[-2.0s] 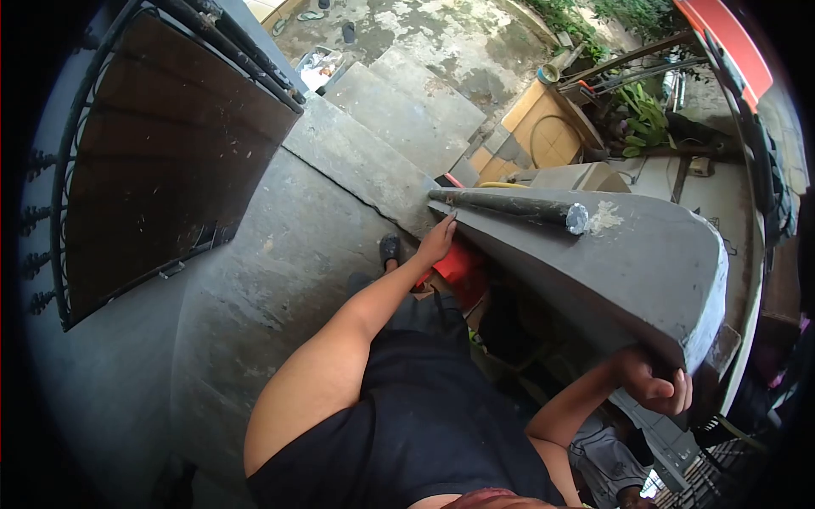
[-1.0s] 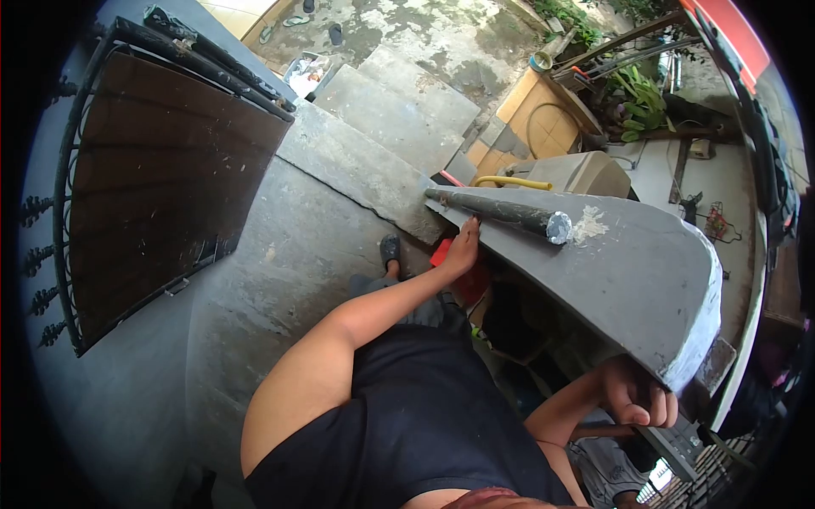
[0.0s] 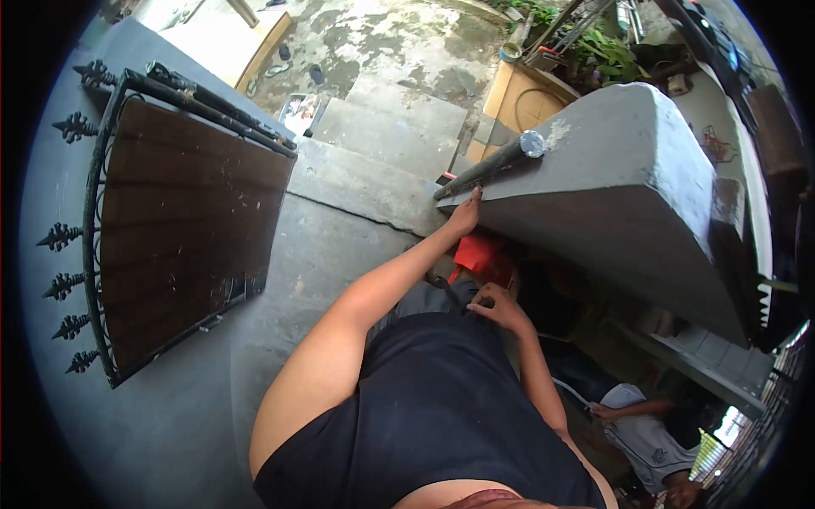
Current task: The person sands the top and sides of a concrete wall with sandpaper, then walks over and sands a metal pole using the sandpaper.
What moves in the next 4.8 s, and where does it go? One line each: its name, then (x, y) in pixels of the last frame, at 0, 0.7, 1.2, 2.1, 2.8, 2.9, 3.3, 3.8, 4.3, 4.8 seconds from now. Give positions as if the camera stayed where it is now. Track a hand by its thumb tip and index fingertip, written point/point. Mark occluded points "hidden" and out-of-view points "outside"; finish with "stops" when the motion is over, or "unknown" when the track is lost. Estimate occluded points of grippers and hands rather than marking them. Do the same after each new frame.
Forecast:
left hand: (478, 188)/(478, 194) (477, 202)/(479, 202) (479, 208)/(484, 202) (479, 202)/(483, 192) (492, 205)/(492, 193) (487, 202)/(487, 192) (479, 209)/(480, 195) (474, 210)/(476, 195) (428, 184)/(431, 181) (508, 135)/(502, 149)
right hand: (474, 306)/(478, 299) (482, 345)/(492, 347) (492, 359)/(498, 356) (507, 349)/(507, 351) (515, 355)/(513, 360) (516, 350)/(514, 354) (617, 305)/(610, 298) (660, 260)/(670, 229) (664, 269)/(668, 240) (665, 267)/(657, 240)

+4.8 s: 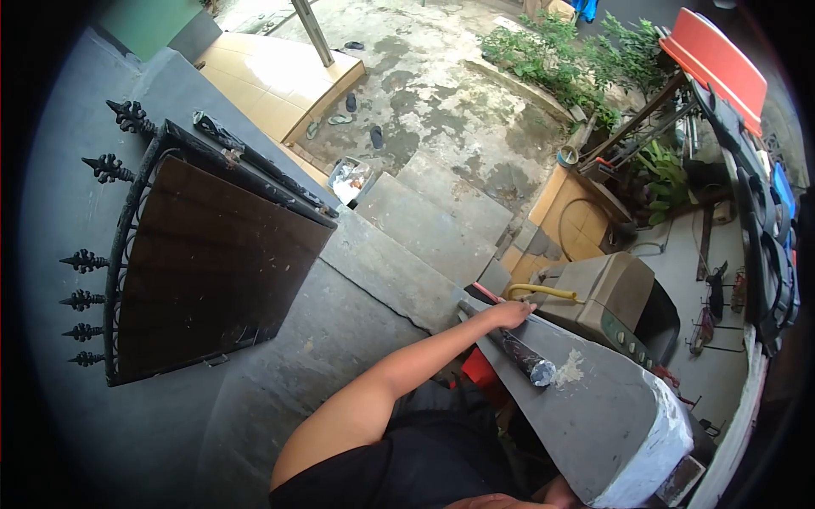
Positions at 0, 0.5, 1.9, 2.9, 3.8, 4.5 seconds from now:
purple sandpaper: hidden hidden hidden hidden (462, 300) (328, 388)
left hand: (536, 305)/(528, 310) (530, 305)/(521, 315) (533, 303)/(519, 313) (537, 295)/(524, 307) (445, 283)/(459, 285) (306, 382)/(320, 380)
right hand: outside outside outside/(599, 502) outside outside (537, 435)/(540, 433)

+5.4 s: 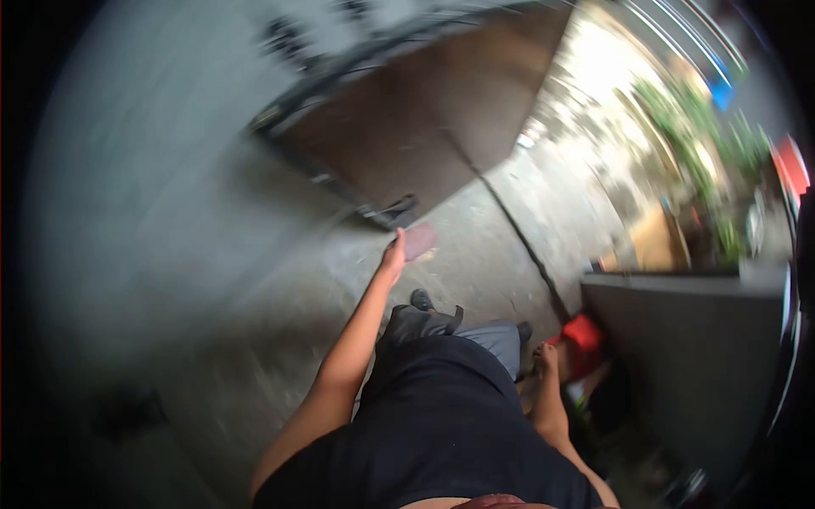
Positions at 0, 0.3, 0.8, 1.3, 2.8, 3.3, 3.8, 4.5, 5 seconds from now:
purple sandpaper: (419, 241) (319, 258) (320, 352) (281, 295) (244, 251) (271, 243) (368, 277) (438, 203) (470, 169)
brown metal gate with black spikes: (420, 115) (420, 115) (420, 115) (454, 147) (471, 154) (446, 150) (532, 63) stops
left hand: (399, 230)/(412, 235) (300, 261)/(314, 260) (306, 361)/(317, 351) (264, 307)/(277, 297) (227, 244)/(240, 247) (253, 228)/(269, 234) (359, 248)/(374, 266) (431, 177)/(444, 194) (460, 146)/(473, 161)
right hand: (541, 342)/(538, 348) (431, 250)/(436, 252) (303, 221)/(300, 205) (316, 203)/(324, 187) (340, 219)/(353, 220) (308, 248)/(321, 252) (416, 280)/(428, 281) (519, 295)/(516, 303) (548, 226)/(546, 234)

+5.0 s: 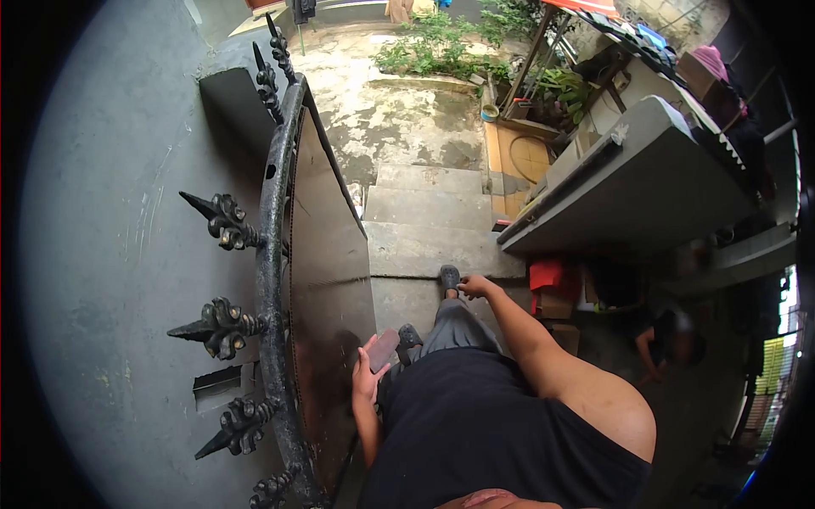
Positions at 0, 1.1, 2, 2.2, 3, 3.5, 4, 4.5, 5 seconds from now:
purple sandpaper: (382, 350) (464, 118) (434, 96) (424, 91) (396, 108) (426, 84) (428, 88) (435, 68) (470, 68)
left hand: (358, 348)/(374, 338) (454, 100)/(458, 116) (429, 85)/(436, 96) (418, 82)/(424, 93) (386, 100)/(393, 108) (417, 77)/(422, 86) (422, 79)/(424, 91) (429, 60)/(430, 70) (465, 61)/(467, 69)
right hand: (458, 287)/(462, 290) (555, 212)/(557, 220) (543, 188)/(541, 187) (538, 161)/(537, 162) (511, 137)/(510, 141) (517, 149)/(516, 155) (501, 143)/(499, 146) (498, 114)/(497, 117) (529, 80)/(532, 82)

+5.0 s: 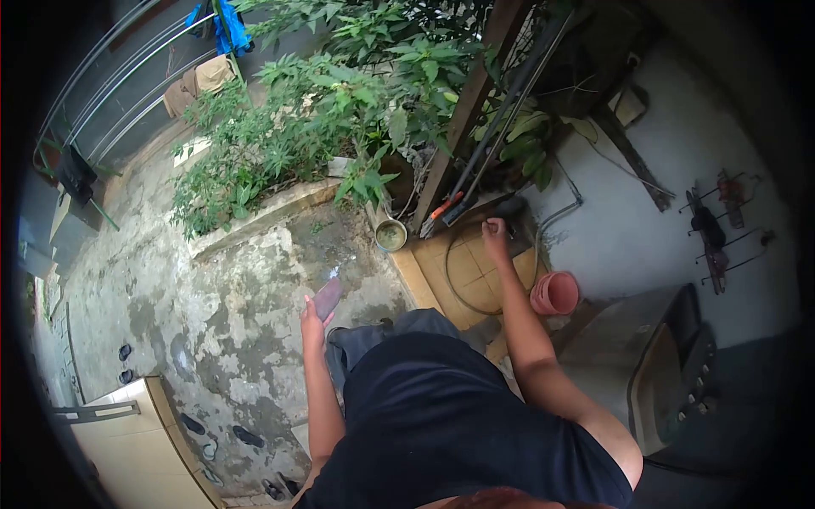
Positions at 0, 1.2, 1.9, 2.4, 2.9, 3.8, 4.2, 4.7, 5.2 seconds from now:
purple sandpaper: (327, 299) (323, 210) (377, 243) (403, 383) (423, 470) outside outside outside outside
long metal-handled floor brush with blue grip: (512, 121) (536, 117) (572, 383) outside hidden outside outside outside hidden
left hand: (303, 297)/(320, 298) (306, 196)/(320, 210) (374, 221)/(376, 230) (413, 368)/(407, 374) (441, 465)/(429, 462) outside outside outside outside
right hand: (484, 224)/(489, 222) (536, 111)/(548, 110) (607, 417)/(609, 395) unknown

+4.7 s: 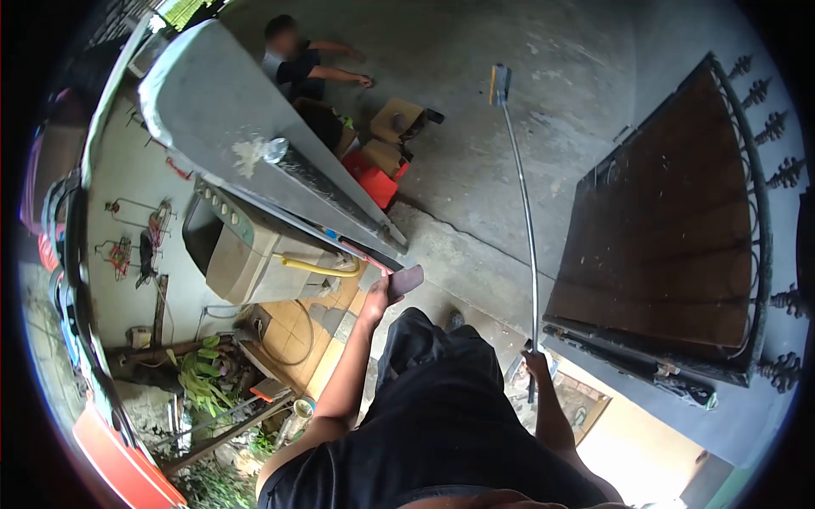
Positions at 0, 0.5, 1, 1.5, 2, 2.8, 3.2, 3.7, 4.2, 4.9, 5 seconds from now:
purple sandpaper: (405, 281) (338, 305) (280, 388) (295, 381) (301, 399) (324, 449) (319, 473) (300, 488) (255, 464) (197, 444) (199, 448)
long metal-handled floor brush with blue grip: (530, 229) (513, 122) outside (375, 10) (405, 61) (454, 259) (391, 352) (310, 406) (250, 425) (197, 429) (199, 430)
left hand: (382, 269)/(398, 277) (312, 304)/(332, 303) (263, 399)/(274, 390) (283, 400)/(292, 389) (290, 417)/(299, 399) (317, 467)/(324, 453) (319, 493)/(320, 478) (293, 502)/(290, 494) (244, 462)/(236, 460) (186, 448)/(186, 446) (187, 452)/(185, 451)
right hand: (524, 348)/(525, 356) (510, 242)/(514, 252) (435, 33)/(436, 52) (393, 82)/(403, 95) (377, 25)/(391, 41) (470, 211)/(467, 235) (424, 279)/(421, 286) (324, 364)/(325, 367) (270, 373)/(271, 374) (219, 417)/(220, 412) (212, 415)/(214, 409)

